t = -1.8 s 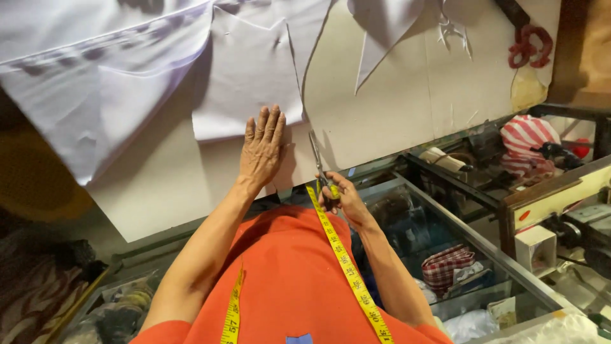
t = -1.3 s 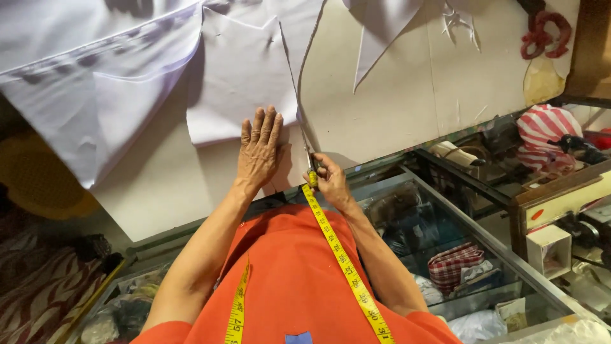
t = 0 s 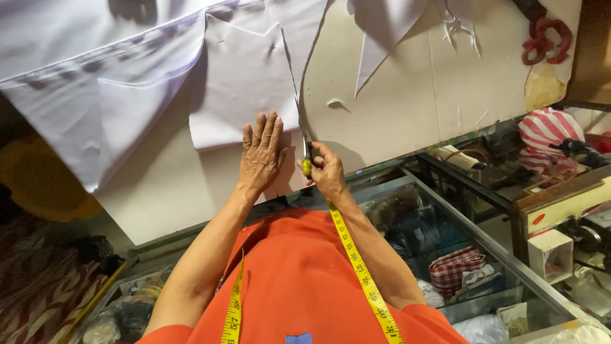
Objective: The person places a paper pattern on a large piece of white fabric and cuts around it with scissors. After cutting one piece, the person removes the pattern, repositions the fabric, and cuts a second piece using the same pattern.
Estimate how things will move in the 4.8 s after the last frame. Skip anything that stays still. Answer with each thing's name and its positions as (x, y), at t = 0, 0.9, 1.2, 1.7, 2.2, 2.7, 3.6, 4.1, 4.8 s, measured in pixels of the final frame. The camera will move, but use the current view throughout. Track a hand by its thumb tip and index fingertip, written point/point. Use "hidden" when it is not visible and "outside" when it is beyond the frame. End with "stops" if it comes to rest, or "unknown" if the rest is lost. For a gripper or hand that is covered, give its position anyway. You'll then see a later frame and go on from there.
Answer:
yellow-handled scissors: (305, 153) (307, 142) (304, 136) (309, 134) (302, 120) (300, 107) (292, 90) (292, 82) (288, 73)
left hand: (288, 147)/(281, 119) (288, 145)/(280, 118) (282, 111)/(277, 85) (277, 72)/(273, 38) (277, 72)/(270, 37) (278, 72)/(270, 37) (277, 69)/(265, 34) stops
right hand: (298, 164)/(306, 145) (300, 155)/(306, 138) (298, 148)/(306, 131) (304, 145)/(308, 130) (296, 133)/(303, 118) (292, 122)/(300, 106) (287, 104)/(292, 90) (284, 97)/(292, 82) (277, 87)/(287, 74)

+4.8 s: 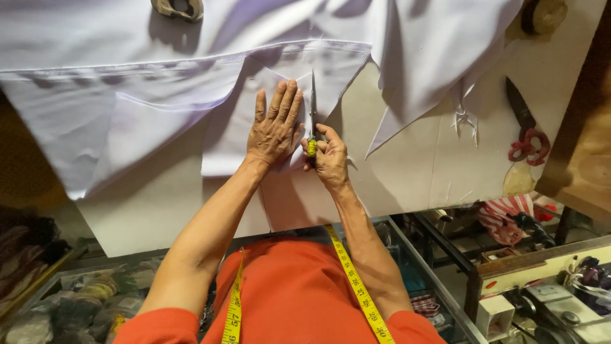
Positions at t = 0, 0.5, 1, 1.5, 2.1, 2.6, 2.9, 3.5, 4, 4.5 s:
yellow-handled scissors: (313, 128) (328, 123) (364, 102) (367, 70) (361, 64) (355, 59) (355, 61) (359, 63) (356, 84) (340, 116)
left hand: (302, 122)/(302, 91) (304, 124)/(304, 94) (308, 140)/(307, 112) (309, 138)/(301, 109) (308, 136)/(301, 107) (307, 135)/(299, 106) (307, 135)/(300, 105) (308, 135)/(300, 106) (308, 135)/(294, 105) (306, 138)/(290, 107)
right hand: (301, 141)/(311, 127) (331, 133)/(325, 125) (373, 111)/(362, 102) (382, 75)/(364, 70) (380, 66)/(360, 65) (375, 63)/(352, 62) (376, 65)/(352, 65) (379, 66)/(354, 62) (368, 89)/(349, 85) (347, 130)/(334, 110)

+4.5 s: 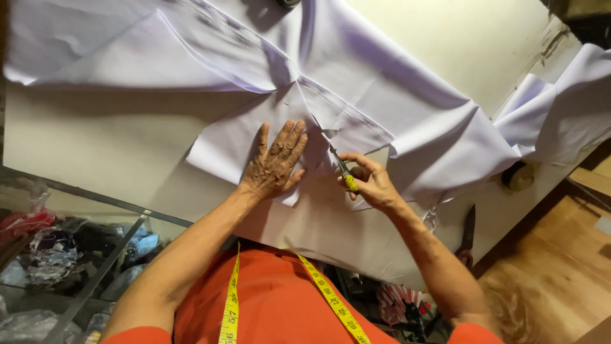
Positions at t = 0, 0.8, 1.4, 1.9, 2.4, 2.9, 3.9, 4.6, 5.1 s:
yellow-handled scissors: (342, 166) (330, 163) (322, 147) (321, 141) (320, 135) (339, 169) (264, 167) (275, 282) (329, 249)
pinned white pattern piece: (254, 145) (254, 145) (254, 145) (254, 145) (254, 145) (259, 177) (268, 209) stops
small white fabric scrap: hidden hidden hidden hidden hidden (350, 138) (342, 142) outside hidden
left hand: (303, 167)/(309, 135) (300, 168)/(305, 135) (301, 167)/(302, 138) (302, 167)/(301, 137) (302, 170)/(302, 137) (299, 161)/(305, 137) (328, 145)/(324, 143) outside (216, 280)/(246, 268)
right hand: (342, 182)/(339, 157) (325, 172)/(327, 149) (319, 158)/(319, 138) (318, 152)/(317, 132) (318, 148)/(317, 129) (339, 188)/(338, 168) (254, 188)/(269, 167) (264, 289)/(279, 282) (318, 260)/(328, 265)

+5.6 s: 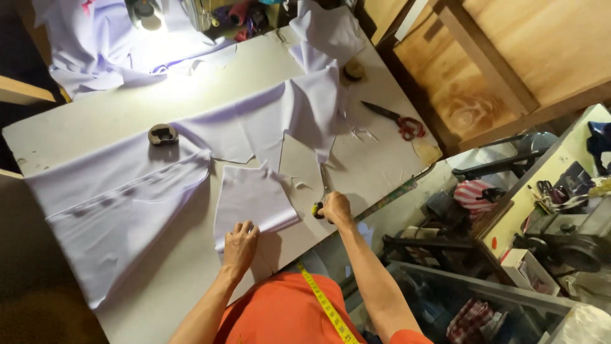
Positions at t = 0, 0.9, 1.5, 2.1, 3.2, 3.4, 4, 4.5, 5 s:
pinned white pattern piece: (253, 203) (245, 189) (176, 210) (234, 231) (263, 210) stops
folded white cut fabric piece: hidden (267, 224) (250, 207) (323, 167) (390, 38) outside (380, 10) (326, 20) (305, 20)
left hand: (255, 234)/(255, 232) (230, 198)/(232, 202) (178, 240)/(180, 232) (261, 243)/(264, 238) (291, 209)/(291, 213) stops
right hand: (319, 211)/(325, 205) (292, 232)/(300, 226) (281, 219)/(289, 216) (327, 169)/(328, 163) (405, 19)/(402, 22) outside outside (328, 24)/(327, 25) (306, 28)/(309, 32)

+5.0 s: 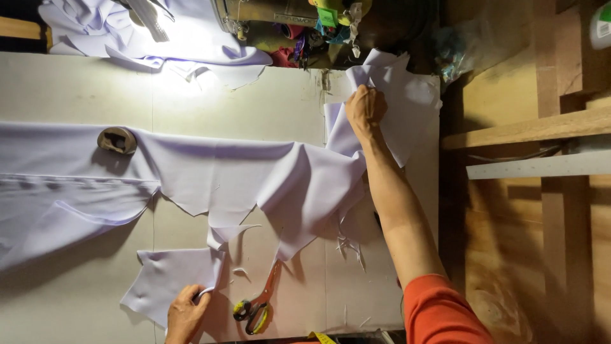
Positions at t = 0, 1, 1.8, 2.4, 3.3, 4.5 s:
pinned white pattern piece: (172, 284) (171, 285) (173, 284) (179, 315) outside outside
folded white cut fabric piece: (361, 82) (388, 86) hidden hidden hidden hidden
large white fabric sheet: (162, 172) (162, 172) (162, 172) (162, 172) (130, 187) (91, 199)
stack of white fabric cutouts: (401, 100) (409, 100) (368, 140) stops
left hand: (206, 295)/(207, 299) (207, 293)/(206, 299) (204, 304)/(206, 294) (98, 287)/(90, 279) (57, 299)/(49, 275) outside
right hand: (356, 93)/(358, 99) (384, 94)/(385, 109) (247, 298)/(243, 286) (197, 315)/(196, 316) outside outside

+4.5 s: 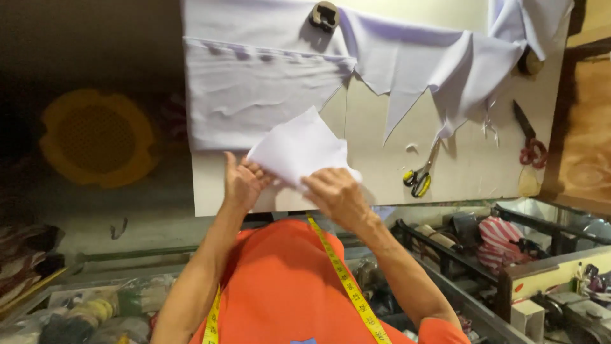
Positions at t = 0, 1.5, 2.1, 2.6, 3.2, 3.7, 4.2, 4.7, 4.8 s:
pinned white pattern piece: (301, 151) (333, 157) (273, 84) (265, 102) (261, 102) (257, 106) stops
left hand: (226, 152)/(257, 153) (272, 173)/(297, 190) (238, 89)/(238, 74) (229, 115)/(225, 106) (225, 129)/(221, 122) (221, 137)/(219, 130) (220, 140)/(215, 135) (219, 139)/(215, 142) (219, 139)/(215, 145)
right hand: (310, 190)/(307, 178) (349, 164)/(350, 183) (317, 113)/(322, 113) (301, 138)/(303, 143) (305, 141)/(308, 143) (303, 149)/(307, 152) stops

